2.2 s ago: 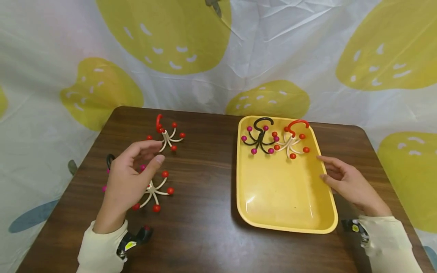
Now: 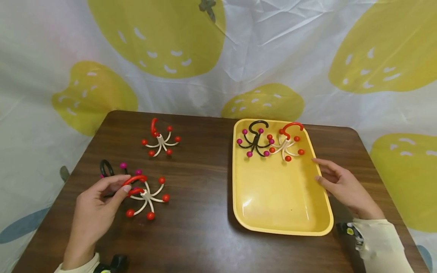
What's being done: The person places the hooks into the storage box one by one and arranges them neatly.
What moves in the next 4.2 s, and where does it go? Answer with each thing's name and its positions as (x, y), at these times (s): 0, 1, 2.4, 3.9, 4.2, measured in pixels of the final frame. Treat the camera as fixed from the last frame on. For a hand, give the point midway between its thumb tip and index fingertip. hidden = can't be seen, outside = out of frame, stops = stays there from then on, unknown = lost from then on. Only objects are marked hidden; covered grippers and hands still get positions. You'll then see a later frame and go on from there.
white hook hanger with red balls: (145, 194) (153, 180) (191, 162) (247, 160) (260, 157)
left hand: (138, 178) (146, 163) (190, 143) (251, 138) (264, 136)

